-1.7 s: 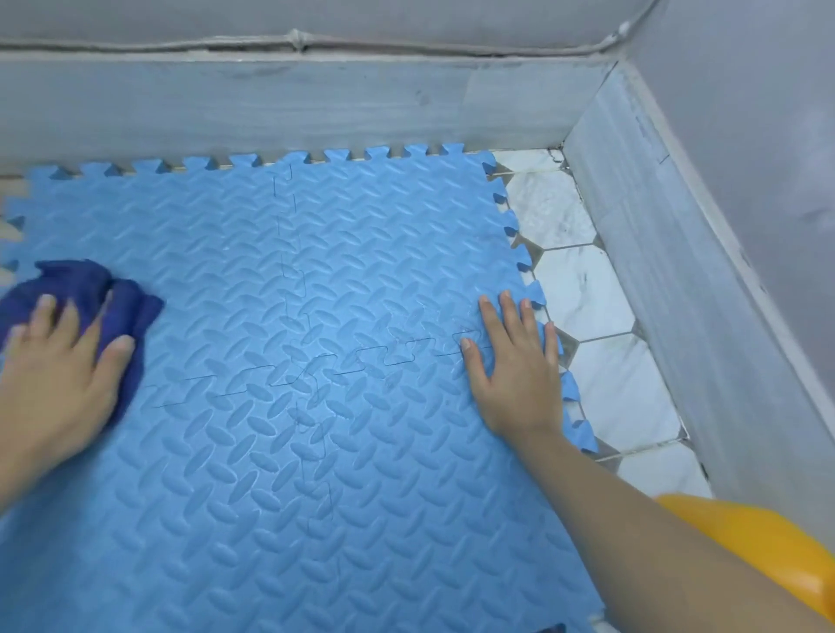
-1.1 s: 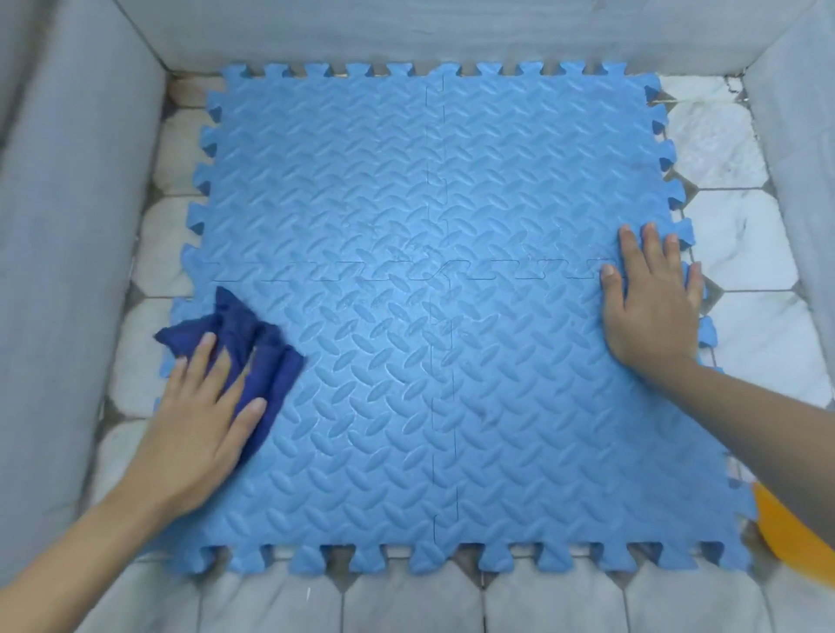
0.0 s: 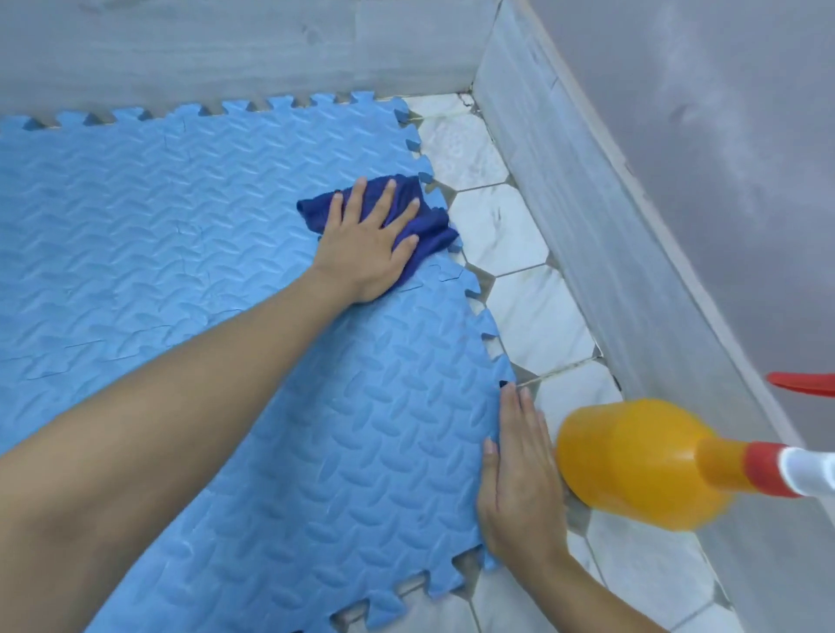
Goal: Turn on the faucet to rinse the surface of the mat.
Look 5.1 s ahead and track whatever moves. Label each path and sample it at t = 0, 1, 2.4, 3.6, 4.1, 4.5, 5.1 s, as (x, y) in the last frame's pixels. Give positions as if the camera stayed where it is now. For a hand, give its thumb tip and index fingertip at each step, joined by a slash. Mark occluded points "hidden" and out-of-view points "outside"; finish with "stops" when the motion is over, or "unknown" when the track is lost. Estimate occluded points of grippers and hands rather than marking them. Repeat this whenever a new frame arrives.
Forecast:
dark blue cloth: (389, 224) (404, 338) (459, 413) (465, 468) (528, 313) outside outside
left hand: (413, 236)/(413, 200) (406, 383)/(418, 330) (438, 414)/(452, 406) (467, 522)/(469, 449) (530, 312)/(517, 294) outside/(662, 577) outside/(637, 566)
right hand: (491, 439)/(506, 387) (495, 439)/(513, 383) (541, 468)/(575, 405) (493, 540)/(522, 468) (498, 542)/(524, 467) outside/(718, 623) outside

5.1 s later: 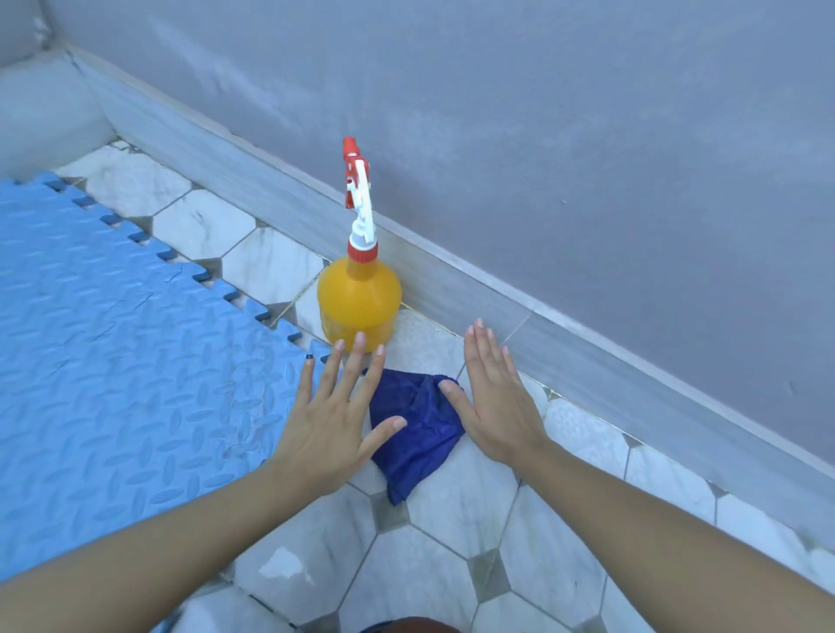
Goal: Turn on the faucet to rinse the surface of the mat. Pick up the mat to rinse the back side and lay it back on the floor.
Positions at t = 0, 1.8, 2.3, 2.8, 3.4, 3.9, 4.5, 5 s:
blue foam puzzle mat: (72, 359) outside outside outside outside outside outside outside
right hand: (448, 378)/(472, 327) (16, 160)/(83, 170) outside unknown

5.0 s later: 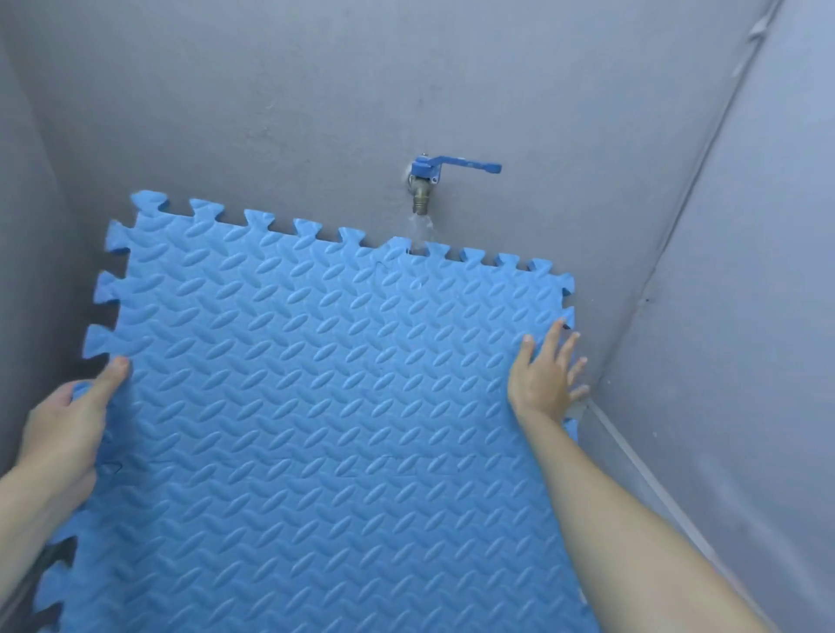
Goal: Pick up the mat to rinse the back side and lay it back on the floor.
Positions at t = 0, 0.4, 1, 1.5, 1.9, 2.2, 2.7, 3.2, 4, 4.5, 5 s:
blue foam puzzle mat: (352, 463) (360, 469) (373, 478) (376, 500) (361, 500) (352, 493) (356, 507) (361, 512) (388, 527) (408, 536) (392, 551)

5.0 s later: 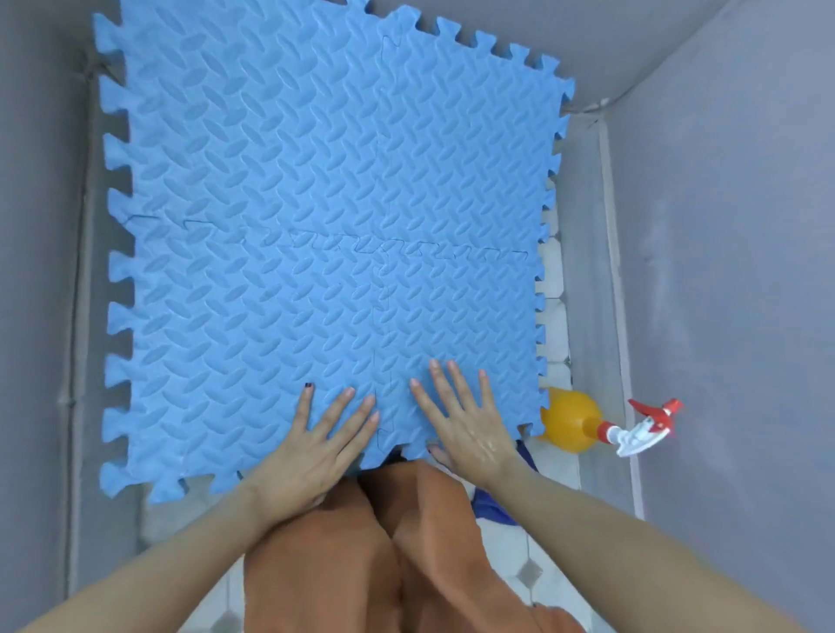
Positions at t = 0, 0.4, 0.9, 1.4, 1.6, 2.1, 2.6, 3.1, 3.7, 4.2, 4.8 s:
blue foam puzzle mat: (378, 245) (381, 258) (379, 271) (374, 257) (354, 255) (369, 320) outside hidden hidden outside outside
left hand: (328, 450)/(371, 405) (327, 490)/(385, 427) (304, 465)/(366, 381) (330, 414)/(384, 317) (398, 378)/(438, 295) (504, 456)/(564, 334) unknown
right hand: (435, 447)/(420, 377) (494, 465)/(443, 411) (514, 487)/(463, 416) (608, 360)/(527, 293) (575, 357)/(497, 301) outside/(759, 183) unknown

